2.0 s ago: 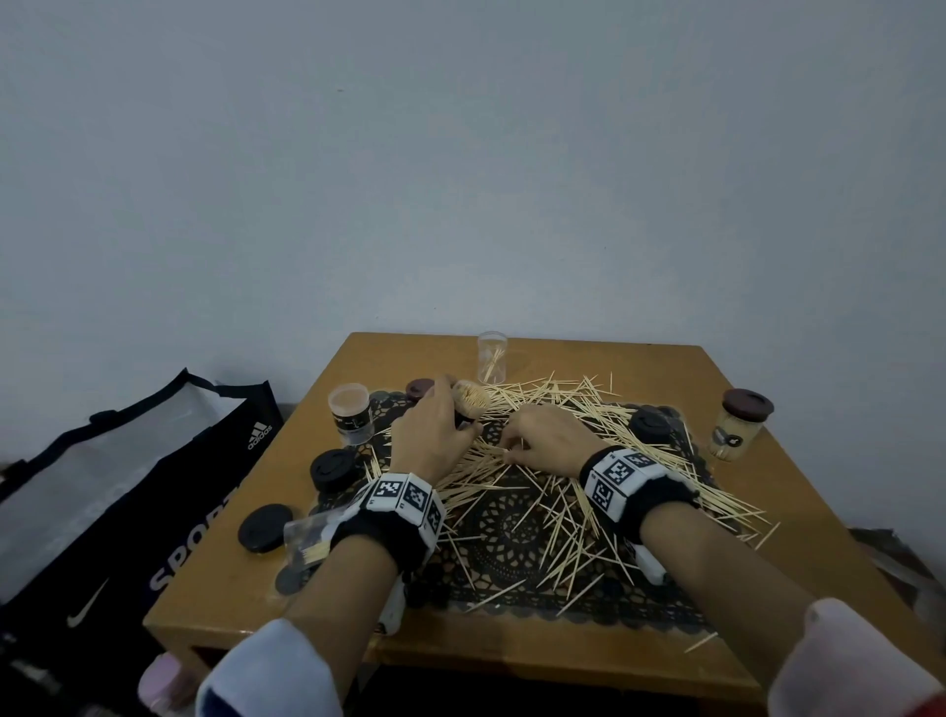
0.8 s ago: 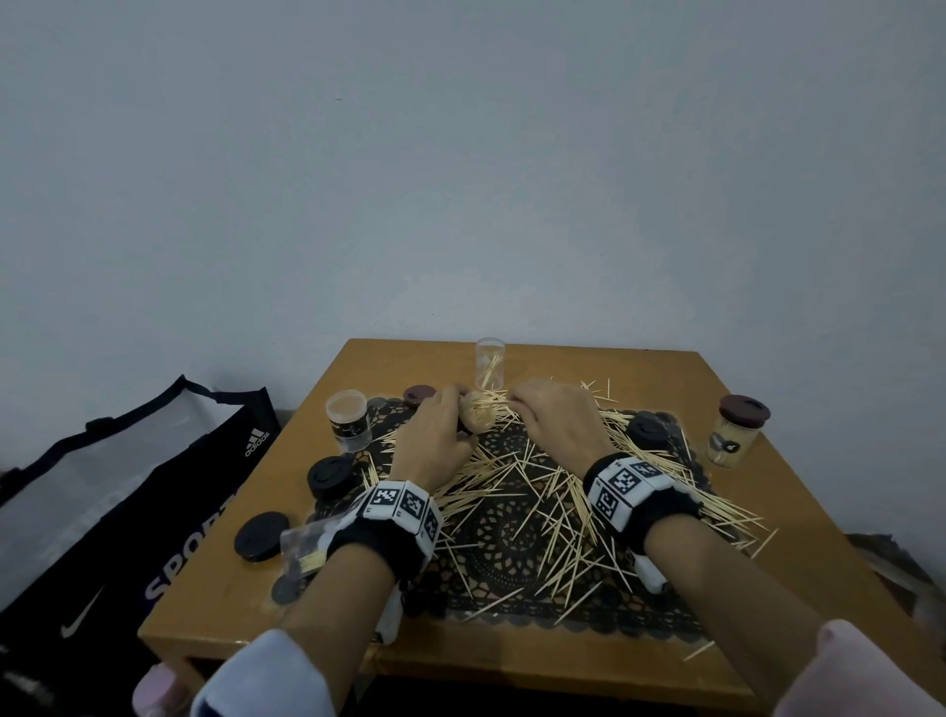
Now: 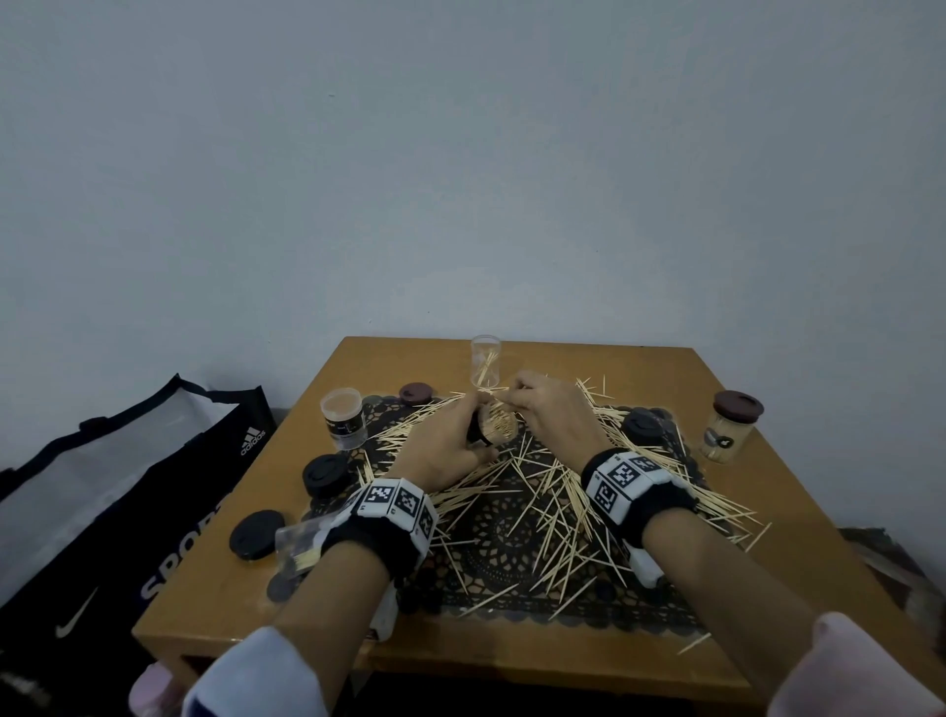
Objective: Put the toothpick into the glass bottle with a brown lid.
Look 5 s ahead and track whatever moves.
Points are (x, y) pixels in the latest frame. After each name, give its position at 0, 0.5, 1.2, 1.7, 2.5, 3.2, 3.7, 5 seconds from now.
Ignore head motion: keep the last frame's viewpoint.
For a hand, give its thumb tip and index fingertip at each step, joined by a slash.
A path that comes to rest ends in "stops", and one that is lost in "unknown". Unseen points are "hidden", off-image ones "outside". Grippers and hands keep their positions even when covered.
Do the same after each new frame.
toothpick jar with black label: (491, 424) (489, 424) (491, 425) (497, 429) (477, 409) (475, 407) (450, 395) (457, 401)
wooden toothpick: (495, 390) (496, 412) (498, 412) hidden hidden hidden hidden hidden
left hand: (501, 452)/(492, 404) (503, 448)/(490, 407) (510, 451)/(498, 410) (522, 453)/(503, 413) (500, 426)/(478, 393) (502, 422)/(478, 392) (481, 401)/(442, 380) (471, 418)/(445, 383)
right hand: (512, 410)/(501, 403) (507, 409)/(494, 407) (503, 413)/(495, 411) (504, 398)/(501, 387) (489, 399)/(482, 366) (490, 405)/(483, 370) (503, 445)/(498, 421) (499, 447)/(504, 451)

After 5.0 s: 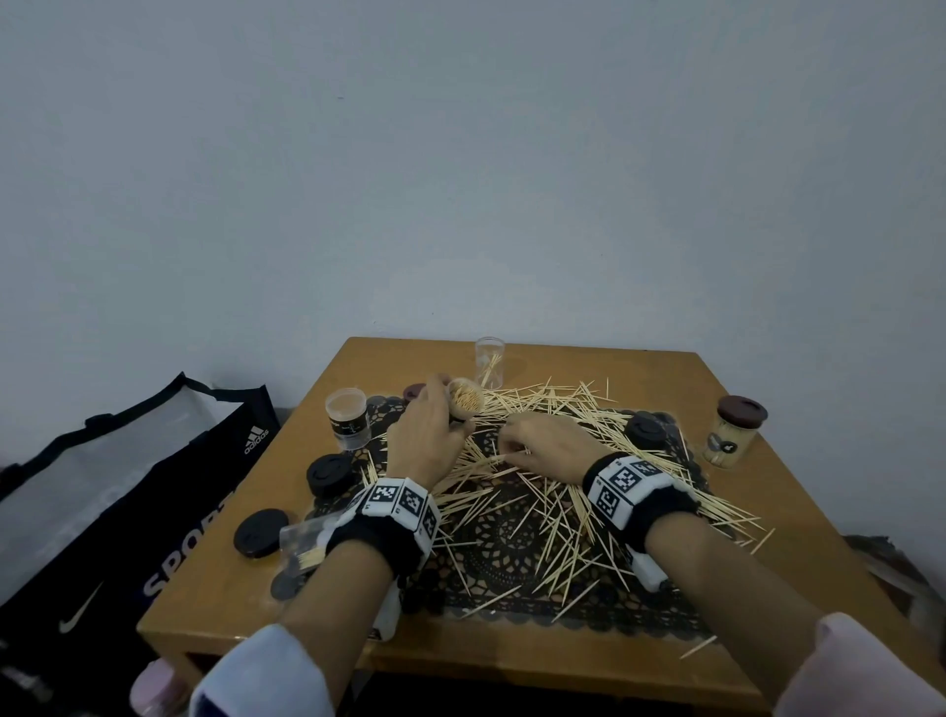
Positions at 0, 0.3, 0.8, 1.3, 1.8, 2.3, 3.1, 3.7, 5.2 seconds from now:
toothpick jar with black label: (461, 402) (450, 402) (484, 417) (496, 428) (498, 428) (479, 412) (464, 399) (467, 408) (470, 410)
wooden toothpick: (495, 457) (509, 411) (500, 410) (508, 412) hidden hidden hidden hidden hidden
wooden toothpick: hidden hidden hidden hidden hidden hidden hidden (503, 466) (502, 408)
left hand: (475, 419)/(450, 384) (455, 422)/(441, 387) (498, 445)/(481, 400) (511, 454)/(499, 409) (516, 451)/(498, 402) (506, 427)/(477, 389) (480, 416)/(457, 380) (469, 426)/(465, 386) (473, 430)/(465, 389)
right hand: (502, 449)/(507, 452) (525, 410)/(525, 420) (513, 411)/(512, 415) (513, 412)/(511, 409) (517, 407)/(495, 388) (516, 417)/(476, 387) (499, 439)/(493, 416) (512, 470)/(507, 465) (514, 411)/(511, 411)

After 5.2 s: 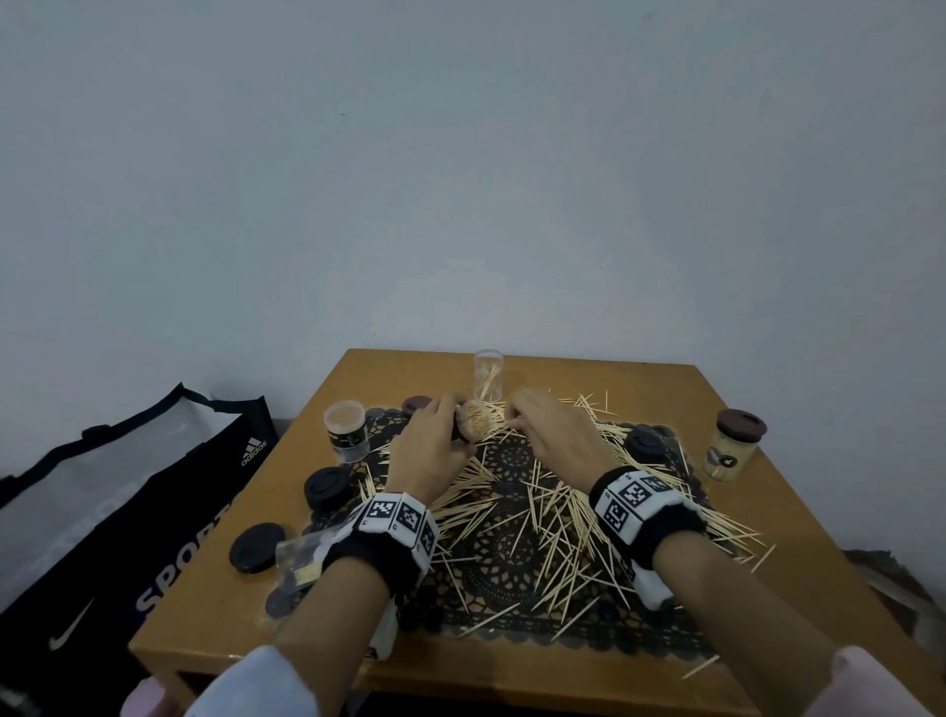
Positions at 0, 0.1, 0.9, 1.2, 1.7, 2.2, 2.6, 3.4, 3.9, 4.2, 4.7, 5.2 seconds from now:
toothpick jar with black label: (469, 423) (468, 421) (495, 435) (489, 433) (500, 441) (482, 424) (482, 422) (484, 422) (485, 422) (485, 421) (485, 425) (487, 433)
wooden toothpick: hidden hidden hidden hidden hidden hidden hidden hidden (545, 436) (550, 443) (544, 430) (509, 414)
left hand: (472, 443)/(464, 402) (473, 443)/(463, 402) (507, 463)/(496, 409) (502, 459)/(489, 408) (515, 470)/(506, 427) (505, 443)/(483, 407) (506, 437)/(476, 384) (502, 442)/(489, 405) (502, 445)/(488, 408) (504, 451)/(488, 395) (505, 449)/(484, 411) (493, 460)/(489, 411)
right hand: (513, 424)/(510, 424) (514, 419)/(511, 417) (510, 418)/(514, 416) (509, 418)/(510, 420) (507, 419)/(512, 416) (510, 419)/(487, 399) (532, 414)/(507, 389) (533, 460)/(550, 442) (559, 450)/(551, 430) (556, 453)/(567, 447) (568, 441)/(551, 437) (522, 417)/(524, 415)

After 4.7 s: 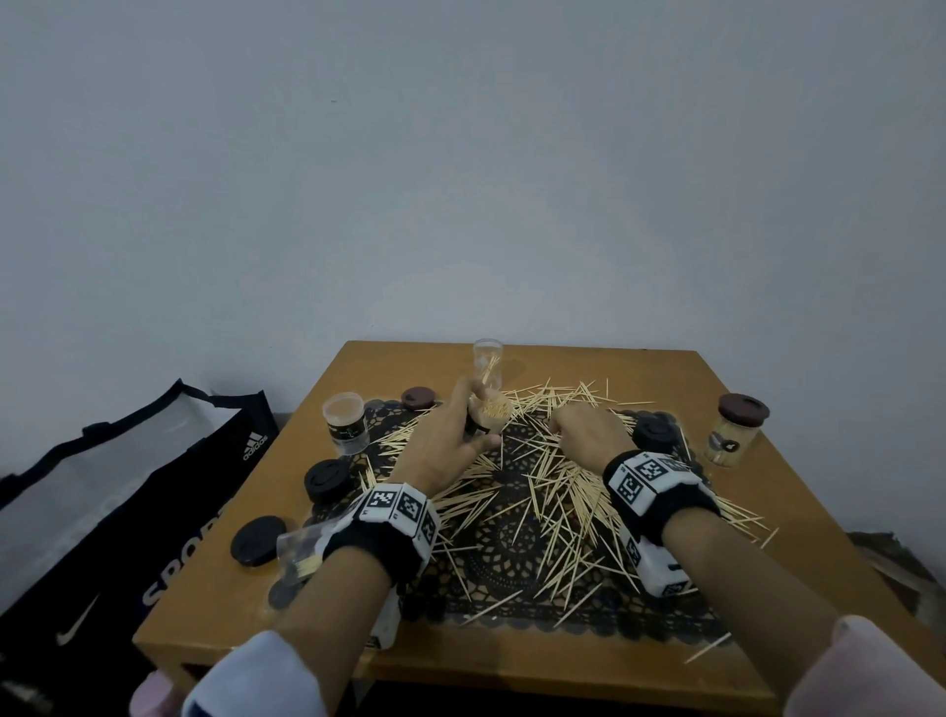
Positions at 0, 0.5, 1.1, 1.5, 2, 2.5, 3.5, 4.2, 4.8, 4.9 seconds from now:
toothpick jar with black label: (485, 414) (487, 422) (497, 431) (497, 432) (500, 428) (504, 428) (478, 407) stops
black round lid: (655, 432) (655, 432) (655, 432) (655, 432) (655, 432) (655, 432) (655, 432) (655, 432) (579, 399) (569, 395)
wooden toothpick: (544, 418) (509, 402) (504, 410) (503, 408) hidden hidden hidden hidden hidden hidden
left hand: (505, 438)/(483, 400) (494, 449)/(488, 400) (500, 459)/(501, 411) (503, 459)/(503, 411) (518, 452)/(505, 395) (520, 455)/(506, 402) (503, 421)/(473, 385) (492, 422)/(465, 385) (496, 424)/(470, 396) (496, 424)/(472, 402)
right hand: (569, 429)/(551, 425) (522, 405)/(523, 403) (510, 401)/(509, 397) (509, 398)/(512, 393) (506, 392)/(506, 395) (511, 390)/(500, 364) (494, 414)/(481, 380) (540, 399)/(529, 372) (605, 413)/(612, 411) (554, 405)/(564, 391)

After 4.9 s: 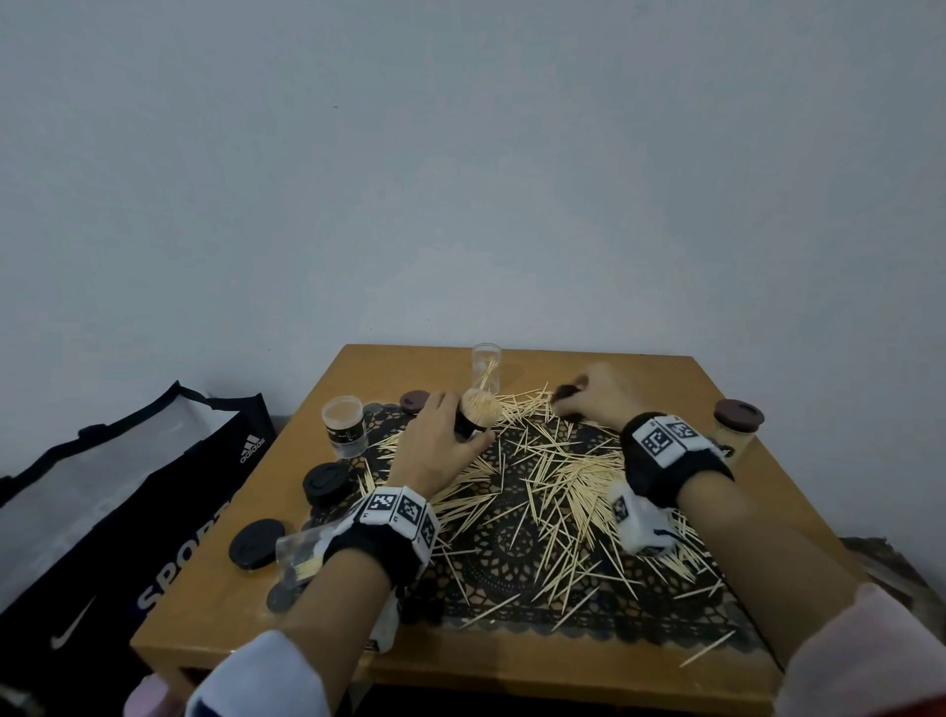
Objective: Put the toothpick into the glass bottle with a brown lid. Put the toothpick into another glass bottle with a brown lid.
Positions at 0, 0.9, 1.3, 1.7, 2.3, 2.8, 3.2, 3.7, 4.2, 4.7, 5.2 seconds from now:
toothpick jar with black label: (476, 414) (485, 429) (480, 426) (482, 421) (646, 394) (671, 401) (690, 405) stops
black round lid: (568, 401) (500, 417) (492, 416) (495, 405) (645, 372) (674, 380) (696, 386) stops
clear glass bottle: (485, 368) (485, 368) (485, 368) (485, 368) (485, 368) (485, 368) (484, 366) (482, 380) (475, 417) (481, 421) (519, 421)
left hand: (495, 428)/(470, 407) (493, 452)/(481, 427) (488, 448)/(476, 424) (490, 440)/(478, 412) (492, 436)/(479, 401) (469, 434)/(471, 409) (468, 436)/(472, 415) (466, 431)/(462, 401) (478, 429)/(484, 392) (484, 435)/(483, 399) (521, 434)/(518, 391)
right hand: (553, 410)/(562, 396) (487, 378)/(516, 429) (476, 390)/(490, 404) (463, 396)/(481, 403) (638, 389)/(647, 362) (616, 374)/(626, 347) (488, 385)/(483, 354) (485, 378)/(497, 375) (526, 423)/(521, 407) (593, 515)/(577, 449) (615, 500)/(583, 447)

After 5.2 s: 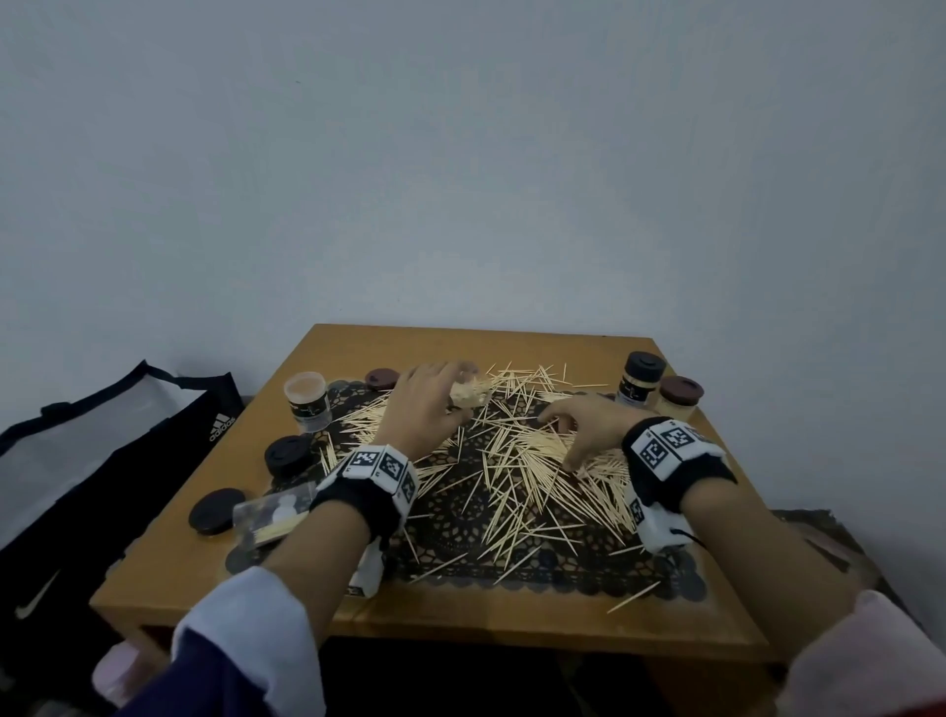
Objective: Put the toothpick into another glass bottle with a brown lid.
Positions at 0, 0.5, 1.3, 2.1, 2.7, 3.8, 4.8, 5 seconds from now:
clear glass bottle: (467, 392) (486, 409) (484, 406) (468, 398) (470, 400) (475, 405) stops
bunch of toothpicks: (554, 442) (560, 445) (544, 429) (513, 368) (495, 394) stops
left hand: (476, 408)/(475, 366) (490, 433)/(492, 392) (488, 433)/(490, 395) (477, 416)/(468, 381) (480, 418)/(478, 384) (489, 428)/(480, 390) stops
right hand: (564, 469)/(538, 421) (562, 468)/(558, 432) (557, 426)/(550, 420) (511, 384)/(510, 382) (510, 405)/(511, 406) (501, 407)/(486, 389) (504, 385)/(503, 376) (495, 382)/(493, 373)

